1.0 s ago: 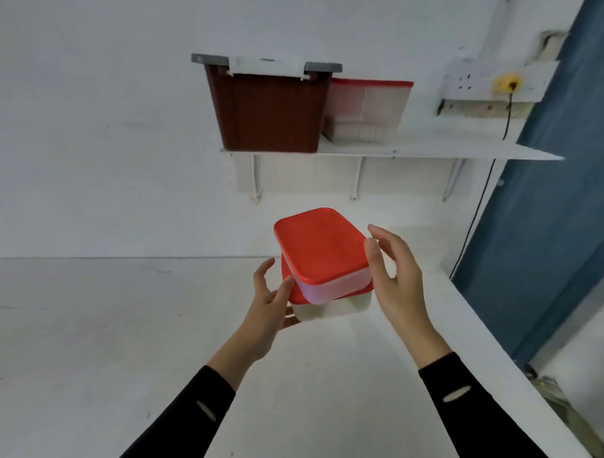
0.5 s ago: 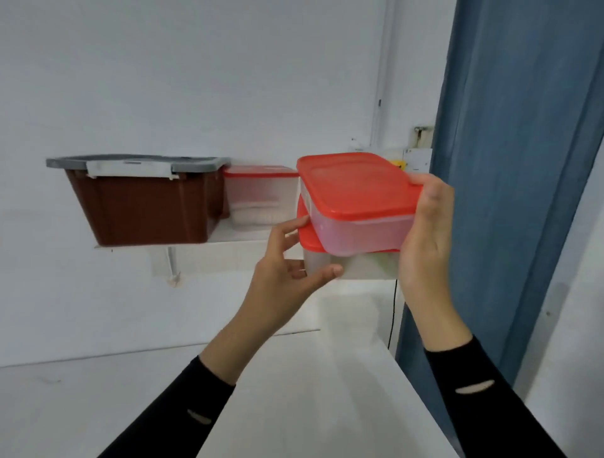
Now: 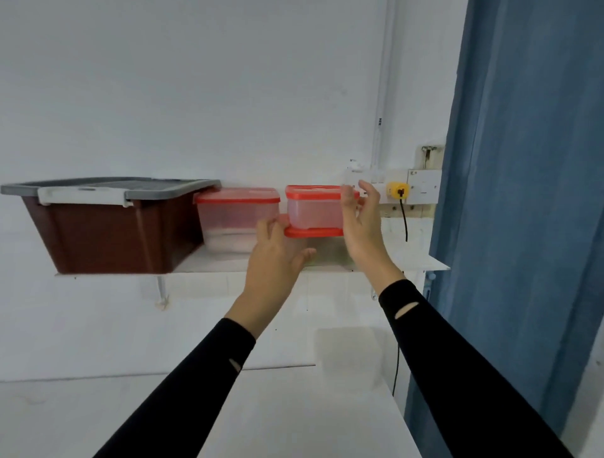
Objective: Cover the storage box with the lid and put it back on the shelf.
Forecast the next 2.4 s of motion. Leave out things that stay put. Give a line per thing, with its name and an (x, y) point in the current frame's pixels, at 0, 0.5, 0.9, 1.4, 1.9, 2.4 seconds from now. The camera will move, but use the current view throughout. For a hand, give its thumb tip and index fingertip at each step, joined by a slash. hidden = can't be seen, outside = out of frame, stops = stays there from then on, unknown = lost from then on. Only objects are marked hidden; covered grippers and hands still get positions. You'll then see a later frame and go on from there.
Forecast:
translucent white plastic container: (349, 358) (349, 358) (349, 358) (346, 376) (403, 268) (395, 221)
left hand: (313, 250)/(288, 228) (313, 242)/(292, 219) (316, 241)/(294, 219) (314, 244)/(294, 222) (310, 240)/(289, 222) (308, 238)/(286, 219)
right hand: (347, 184)/(352, 182) (340, 359)/(358, 358) (340, 358)/(358, 351) (362, 381)/(363, 387) (476, 280)/(429, 273) (414, 200)/(415, 212)

